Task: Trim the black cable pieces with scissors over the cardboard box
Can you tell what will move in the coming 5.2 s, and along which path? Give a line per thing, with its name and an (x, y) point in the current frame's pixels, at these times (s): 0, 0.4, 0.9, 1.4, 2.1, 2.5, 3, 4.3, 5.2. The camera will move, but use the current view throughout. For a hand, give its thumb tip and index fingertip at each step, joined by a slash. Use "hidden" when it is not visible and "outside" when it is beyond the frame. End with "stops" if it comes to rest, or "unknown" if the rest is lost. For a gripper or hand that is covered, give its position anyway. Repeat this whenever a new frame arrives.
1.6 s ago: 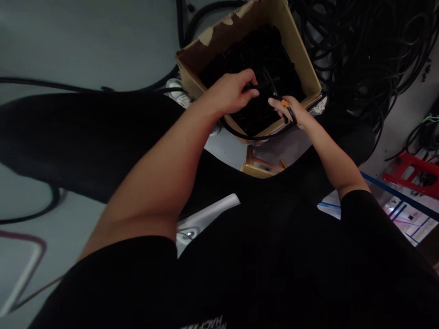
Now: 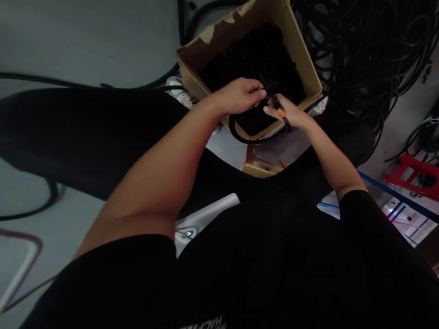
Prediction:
scissors with black and orange handles: (277, 105) (276, 103) (275, 103) (275, 104) (275, 103) (276, 108) (281, 118) (374, 101) (358, 146)
long black corrugated cable: (242, 140) (241, 139) (241, 139) (239, 139) (238, 137) (238, 139) (233, 140) (249, 20) outside
left hand: (272, 94)/(260, 102) (268, 92)/(261, 102) (272, 87)/(260, 98) (275, 92)/(261, 101) (270, 86)/(264, 101) (258, 90)/(261, 99) (256, 104)/(260, 111) unknown
right hand: (253, 110)/(267, 105) (250, 104)/(262, 102) (247, 104)/(259, 100) (248, 108)/(262, 103) (246, 102)/(267, 107) (252, 111)/(277, 115) (273, 125)/(282, 123) (360, 106)/(362, 97) unknown

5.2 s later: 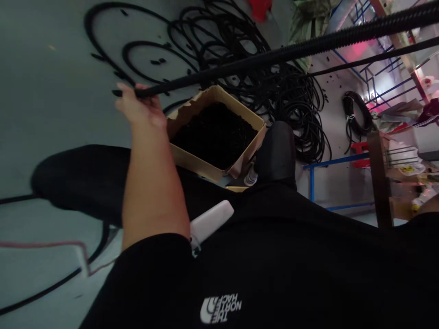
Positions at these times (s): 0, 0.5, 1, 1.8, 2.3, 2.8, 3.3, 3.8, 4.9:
scissors with black and orange handles: (297, 130) (303, 145) (297, 159) (236, 145) (238, 158) (234, 151) (230, 152) (230, 152) (231, 155)
long black corrugated cable: (274, 57) (220, 204) (218, 201) (222, 198) (226, 199) (226, 196) (224, 201) stops

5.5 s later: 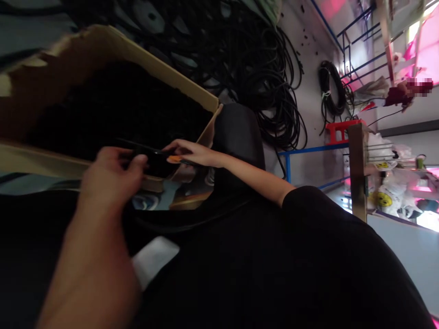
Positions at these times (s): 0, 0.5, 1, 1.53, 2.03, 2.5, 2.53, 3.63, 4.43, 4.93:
scissors with black and orange handles: (163, 154) (163, 156) (158, 149) (164, 152) (163, 156) (169, 151) (169, 151) (171, 148) (167, 152) (167, 152)
long black corrugated cable: (171, 228) (177, 224) (155, 223) (149, 233) (149, 233) (148, 232) (148, 232) (158, 227) (162, 226) (162, 226)
left hand: (141, 154)/(133, 153) (137, 159)/(128, 155) (129, 150)/(128, 151) (127, 149)/(118, 157) (134, 156)/(116, 158) (125, 152)/(115, 155) (124, 152)/(115, 155) (120, 144)/(114, 148) (157, 149)/(121, 149) (160, 148)/(128, 151)
right hand: (146, 157)/(165, 154) (139, 167)/(160, 155) (140, 158)/(160, 147) (148, 160)/(157, 150) (145, 166)/(159, 153) (150, 158)/(162, 151) (150, 159)/(162, 152) (144, 155)/(168, 148) (139, 159)/(163, 151) (133, 156)/(165, 151)

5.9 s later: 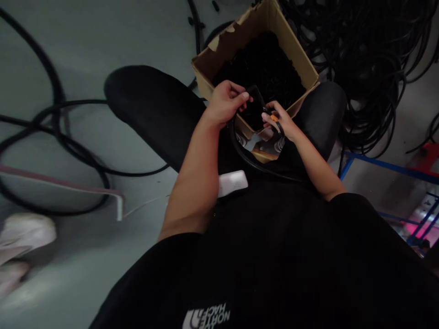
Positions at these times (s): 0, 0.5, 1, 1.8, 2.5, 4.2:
scissors with black and orange handles: (268, 113) (267, 113) (268, 111) (271, 111) (270, 112) (270, 125)
long black corrugated cable: (244, 160) (247, 162) (250, 159) (251, 158) (254, 153) (251, 133)
left hand: (255, 92)/(239, 91) (265, 99)/(247, 98) (265, 101)/(249, 97) (255, 103)/(249, 95) (258, 102)/(247, 98) (222, 67)/(219, 74)
right hand: (252, 111)/(264, 111) (250, 111)/(261, 112) (247, 109)/(264, 111) (255, 110)/(268, 112) (254, 112)/(265, 111) (258, 138)/(258, 128)

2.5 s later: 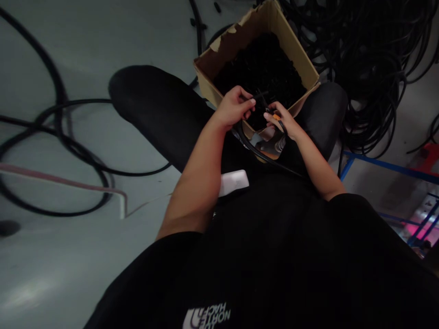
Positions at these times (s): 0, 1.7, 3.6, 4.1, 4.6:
scissors with black and orange handles: (271, 112) (271, 125) (347, 146) (348, 143) (355, 147)
long black corrugated cable: (255, 153) (252, 133) (281, 117) (282, 127) (284, 130)
left hand: (259, 102)/(248, 98) (223, 67)/(220, 75) (215, 129)/(223, 118) unknown
right hand: (255, 112)/(266, 111) (258, 138)/(259, 128) (331, 148)/(338, 142) (330, 147)/(337, 136) (335, 148)/(342, 138)

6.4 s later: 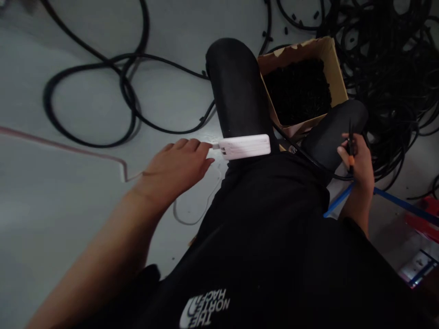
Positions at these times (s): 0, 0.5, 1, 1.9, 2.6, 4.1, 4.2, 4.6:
scissors with black and orange handles: (351, 149) (268, 145) (309, 124) (323, 96) (294, 139) (292, 154) (295, 154) (328, 140)
long black corrugated cable: (302, 152) (302, 152) (302, 152) (302, 152) hidden (288, 143) (291, 141) (332, 106)
white power bank: (245, 146) (239, 148) (269, 128) (270, 80) (260, 148) (276, 168) stops
white charging cable: (123, 164) (90, 196) (127, 160) (92, 47) hidden hidden hidden hidden
left hand: (204, 156)/(204, 149) (214, 170)/(211, 176) (151, 158)/(154, 163) (190, 90)/(154, 49) unknown
right hand: (331, 146)/(338, 137) (246, 153)/(257, 136) (288, 132)/(298, 116) (301, 96)/(305, 92) (277, 149)/(288, 139) (289, 157)/(292, 147) (289, 156)/(295, 147) (313, 138)/(330, 131)

